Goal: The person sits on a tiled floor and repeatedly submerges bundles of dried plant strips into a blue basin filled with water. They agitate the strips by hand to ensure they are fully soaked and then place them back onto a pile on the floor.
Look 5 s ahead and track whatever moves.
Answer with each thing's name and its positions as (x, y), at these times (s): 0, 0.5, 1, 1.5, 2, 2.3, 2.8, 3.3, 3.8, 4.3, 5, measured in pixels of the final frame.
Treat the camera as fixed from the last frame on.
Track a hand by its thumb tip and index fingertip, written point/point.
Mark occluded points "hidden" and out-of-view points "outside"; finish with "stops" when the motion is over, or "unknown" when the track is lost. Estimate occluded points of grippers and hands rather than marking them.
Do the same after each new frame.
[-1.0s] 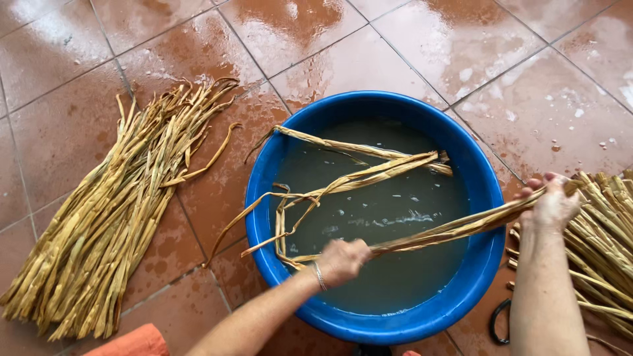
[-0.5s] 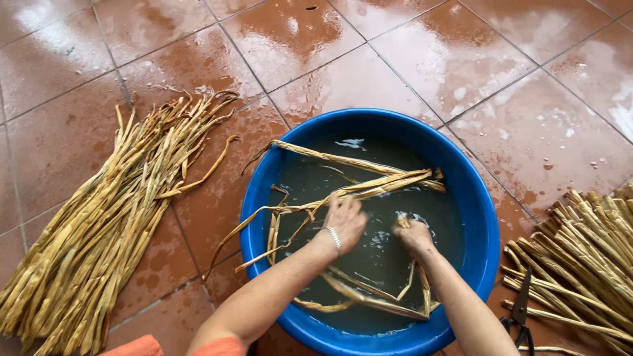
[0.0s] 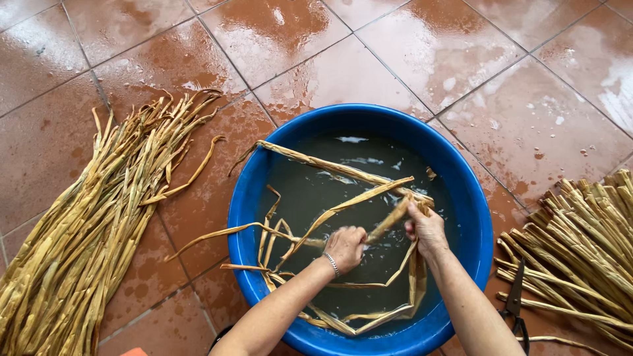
bundle of dried plant strips: (394, 313) (385, 326) (383, 324) (386, 287) (405, 257) (380, 274) (380, 306) (375, 313) (370, 313) (388, 285) (363, 265)
long dried plant strip: (336, 209) (336, 209) (336, 209) (336, 209) (336, 209) (336, 209) (325, 252) hidden hidden hidden hidden
long dried plant strip: (316, 242) (315, 259) (321, 260) hidden hidden hidden hidden hidden hidden hidden hidden
left hand: (362, 243)/(363, 239) (390, 222)/(390, 235) (389, 227)/(386, 235) (394, 254)/(387, 257) (340, 275)/(337, 272) (319, 265)/(317, 258) (378, 217)/(378, 218) (384, 226)/(388, 237) (390, 236)/(386, 242) (394, 252)/(390, 259) (316, 269)/(310, 265)
right hand: (408, 204)/(407, 205) (392, 216)/(383, 220) (394, 212)/(387, 217) (445, 182)/(442, 193) (556, 190)/(546, 195) (436, 197)/(434, 201) (402, 213)/(408, 218) (389, 221)/(391, 221) (393, 216)/(395, 223) (446, 184)/(442, 190) (459, 187)/(455, 191)

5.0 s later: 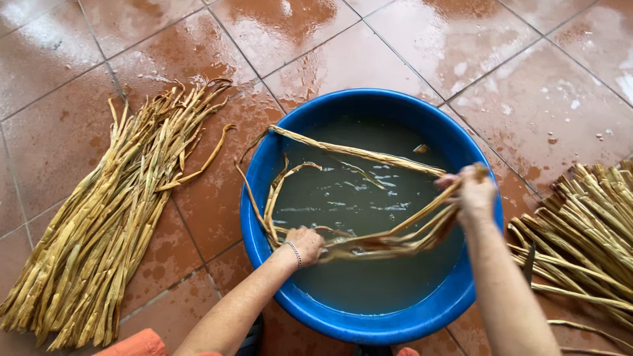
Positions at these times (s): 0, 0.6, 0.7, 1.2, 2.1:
bundle of dried plant strips: (371, 247) (368, 264) (366, 257) (365, 282) (350, 271)
long dried plant strip: (354, 152) (357, 149) (356, 161) (344, 195) (325, 204)
left hand: (325, 250)/(319, 247) (408, 175)/(408, 162) (410, 182)/(409, 178) (403, 213)/(406, 218) (390, 220)/(384, 226)
right hand: (468, 171)/(464, 176) (438, 181)/(433, 185) (440, 179)/(437, 180) (405, 196)/(406, 195) (402, 187)/(398, 191)

